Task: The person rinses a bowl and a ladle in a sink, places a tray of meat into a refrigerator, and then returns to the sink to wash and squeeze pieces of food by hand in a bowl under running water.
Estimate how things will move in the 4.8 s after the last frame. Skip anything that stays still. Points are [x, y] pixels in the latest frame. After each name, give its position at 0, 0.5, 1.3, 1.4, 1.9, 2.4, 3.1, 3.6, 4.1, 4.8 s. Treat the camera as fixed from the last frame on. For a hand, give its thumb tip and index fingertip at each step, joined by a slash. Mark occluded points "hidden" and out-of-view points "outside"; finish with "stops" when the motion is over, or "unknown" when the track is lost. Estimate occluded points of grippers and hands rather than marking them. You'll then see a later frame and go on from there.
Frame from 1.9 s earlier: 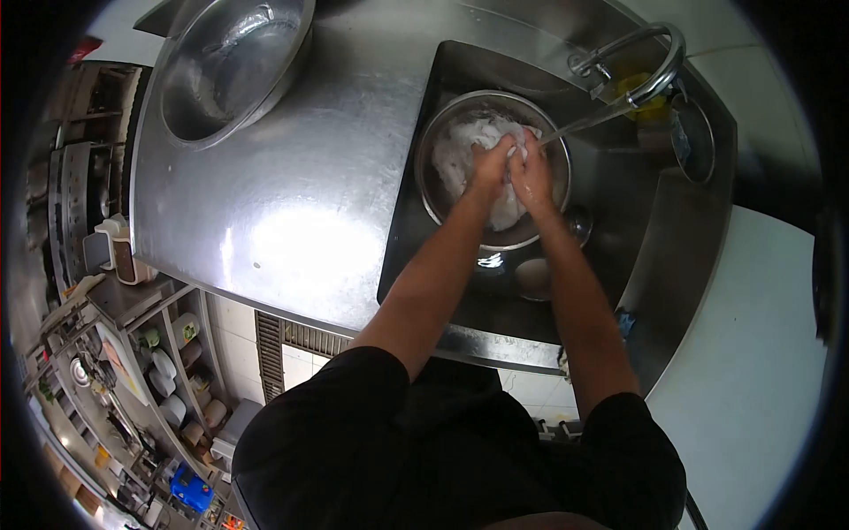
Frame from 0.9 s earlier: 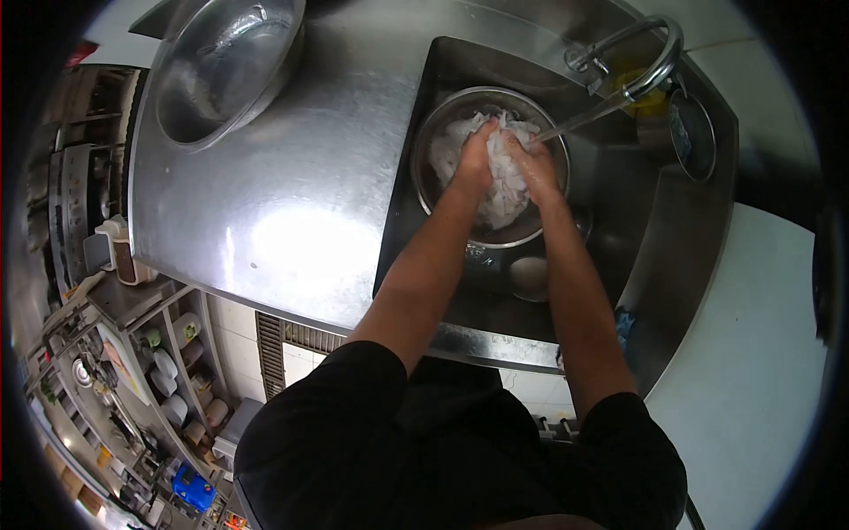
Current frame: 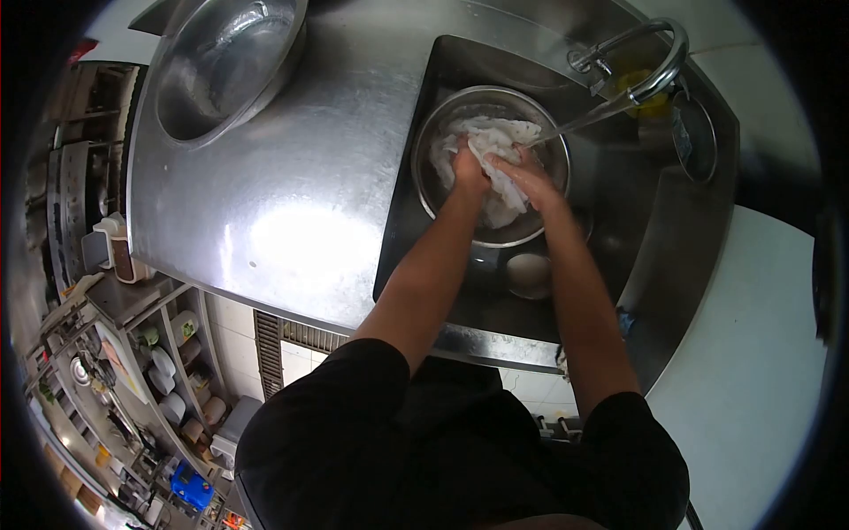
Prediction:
white raw squid pieces: [495, 154] [515, 143] [496, 152] [495, 156] [494, 147] [507, 148] [509, 149] [510, 157] [517, 172] [508, 165]
left hand: [465, 133]/[483, 130] [507, 130]/[515, 128] [489, 126]/[504, 132] [483, 125]/[501, 131] [462, 137]/[489, 134] [500, 143]/[522, 144] [490, 142]/[505, 151] [497, 146]/[508, 149] [513, 156]/[525, 154] [513, 154]/[506, 166]
right hand: [497, 153]/[504, 147] [507, 158]/[528, 136] [491, 172]/[510, 140] [491, 177]/[505, 141] [507, 151]/[516, 144] [504, 155]/[511, 143] [500, 147]/[517, 142] [511, 153]/[516, 141] [520, 142]/[525, 143] [505, 144]/[504, 157]

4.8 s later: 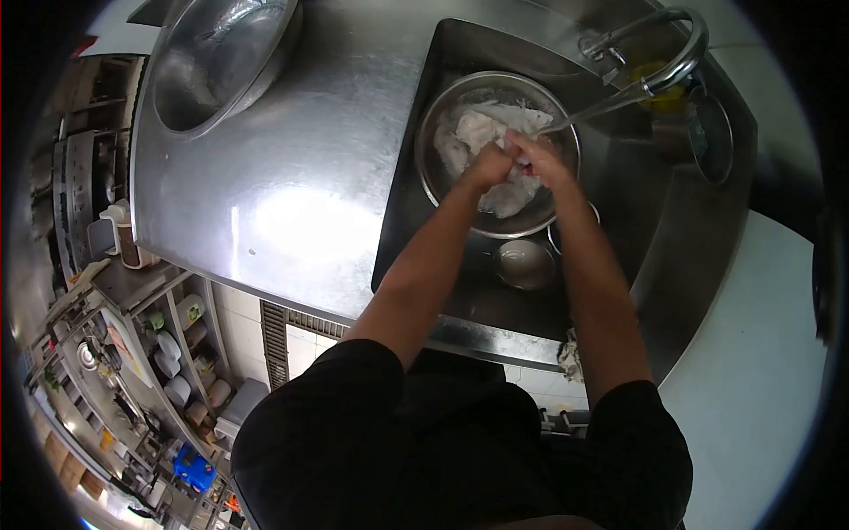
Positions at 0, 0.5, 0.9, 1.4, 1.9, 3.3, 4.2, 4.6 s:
white raw squid pieces: [515, 154] [510, 156] [508, 142] [498, 136] [502, 144] [503, 147] [513, 142] [510, 145]
left hand: [521, 143]/[513, 155] [512, 146]/[509, 156] [504, 132]/[494, 143] [493, 126]/[497, 146] [498, 123]/[505, 141] [508, 147]/[505, 140] [517, 141]/[518, 135] [519, 145]/[514, 136]
right hand: [512, 132]/[511, 146] [510, 134]/[513, 143] [511, 128]/[521, 136] [500, 122]/[501, 130] [506, 121]/[507, 133] [511, 130]/[511, 145] [530, 119]/[515, 138] [529, 121]/[515, 130]

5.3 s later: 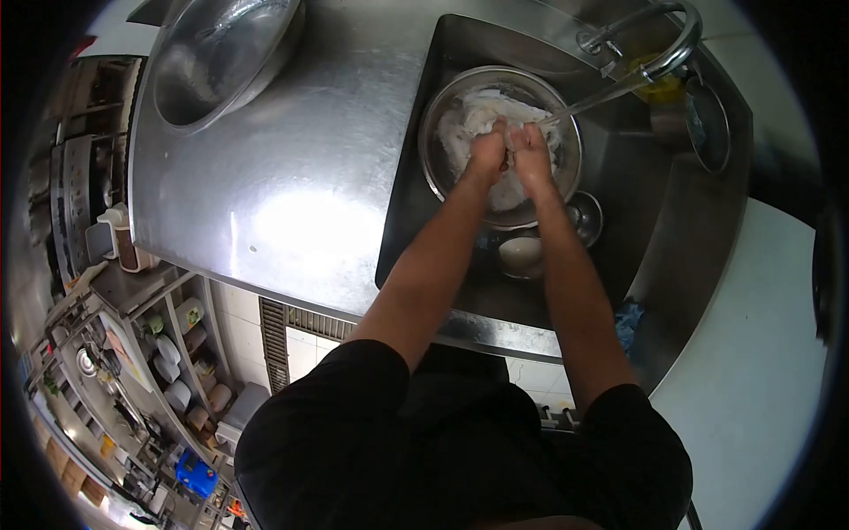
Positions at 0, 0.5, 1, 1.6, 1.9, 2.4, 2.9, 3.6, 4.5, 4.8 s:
white raw squid pieces: [511, 138] [510, 137] [500, 137] [507, 136] [502, 133] [501, 135] [505, 142] [506, 136] [503, 125] [491, 117]
left hand: [501, 119]/[510, 137] [521, 133]/[524, 136] [511, 132]/[513, 139] [501, 163]/[493, 131] [502, 165]/[500, 139] [507, 158]/[504, 146] [496, 140]/[486, 119] [503, 147]/[489, 115] [504, 126]/[487, 120] [484, 121]/[470, 115]
right hand: [514, 132]/[517, 123] [528, 128]/[522, 131] [515, 127]/[508, 126] [513, 146]/[520, 135] [509, 153]/[511, 148] [511, 145]/[514, 144] [512, 148]/[525, 137] [532, 128]/[522, 124] [528, 112]/[532, 113] [516, 107]/[524, 92]

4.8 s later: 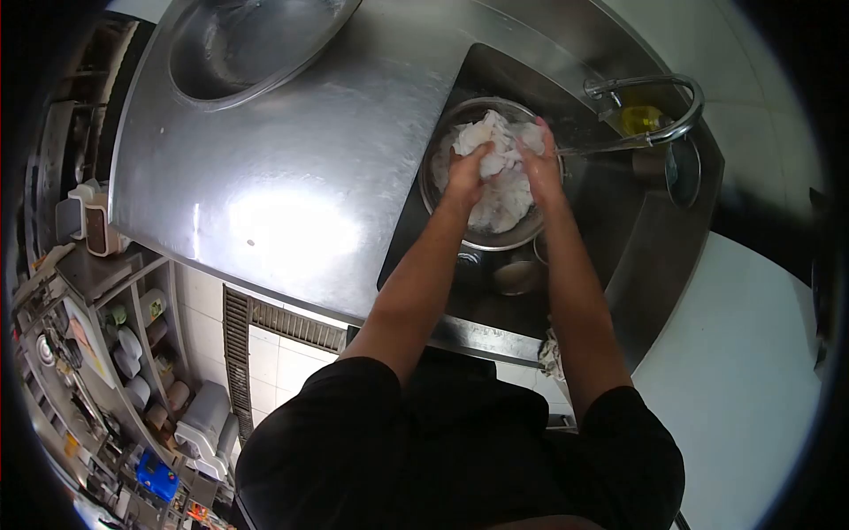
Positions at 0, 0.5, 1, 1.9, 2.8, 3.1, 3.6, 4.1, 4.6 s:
white raw squid pieces: [496, 143] [467, 143] [476, 162] [497, 165] [517, 175] [510, 174] [509, 176] [510, 163] [513, 164]
left hand: [492, 146]/[475, 137] [477, 149]/[463, 143] [484, 163]/[474, 159] [493, 163]/[498, 162] [533, 185]/[528, 169] [506, 155]/[514, 167] [498, 149]/[511, 166] [517, 165]/[513, 159] [513, 159]/[509, 157]
right hand: [522, 138]/[530, 125] [543, 132]/[538, 143] [530, 143]/[520, 150] [515, 165]/[515, 155] [535, 140]/[522, 145] [525, 141]/[518, 141] [525, 142]/[529, 139] [529, 143]/[529, 154] [534, 149]/[535, 142]

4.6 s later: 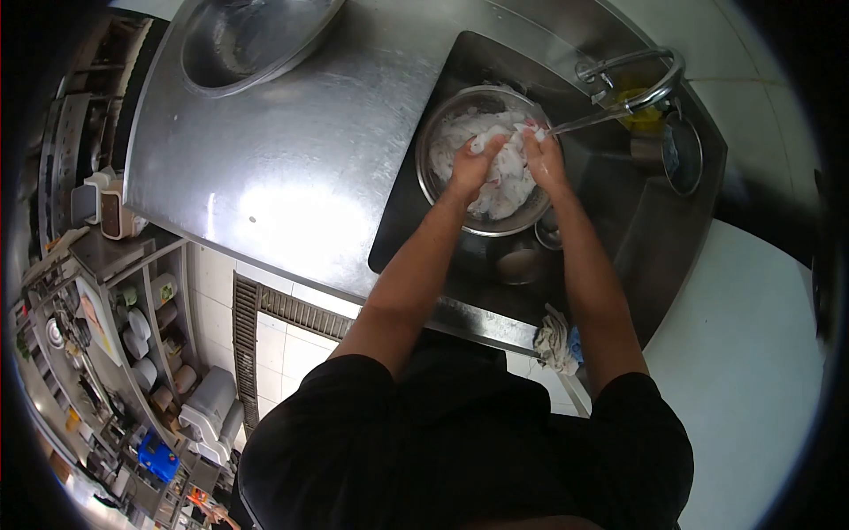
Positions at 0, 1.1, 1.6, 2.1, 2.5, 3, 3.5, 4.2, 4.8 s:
left hand: [501, 139]/[500, 139] [496, 154]/[487, 147] [500, 160]/[490, 141] [508, 145]/[507, 141] [511, 139]/[507, 134] [515, 164]/[502, 139] [515, 148]/[508, 152] [498, 132]/[494, 142] [513, 125]/[494, 129]
right hand: [526, 131]/[528, 125] [515, 136]/[509, 128] [509, 137]/[517, 129] [521, 132]/[521, 129] [525, 135]/[518, 134] [513, 127]/[508, 139] [514, 131]/[502, 136] [511, 137]/[505, 140] [508, 142]/[513, 132]

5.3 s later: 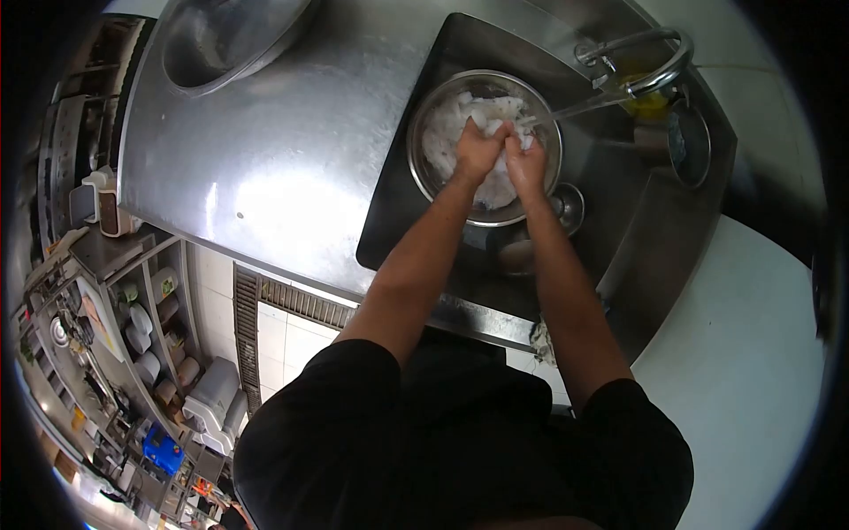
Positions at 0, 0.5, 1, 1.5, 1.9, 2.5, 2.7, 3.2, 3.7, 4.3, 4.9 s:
left hand: [509, 126]/[493, 118] [505, 119]/[491, 107] [492, 111]/[489, 118] [492, 109]/[481, 118] [488, 110]/[483, 123] [487, 106]/[489, 112] [488, 100]/[488, 103] [465, 108]/[472, 118] [486, 115]/[489, 121] [491, 113]/[489, 123] [487, 108]/[494, 125]
right hand: [509, 135]/[510, 133] [513, 121]/[511, 126] [498, 121]/[497, 114] [499, 110]/[499, 122] [502, 119]/[514, 121] [521, 124]/[519, 121] [518, 118]/[505, 123] [504, 126]/[507, 122] [509, 117]/[499, 128] [512, 123]/[529, 131] [524, 115]/[522, 116]

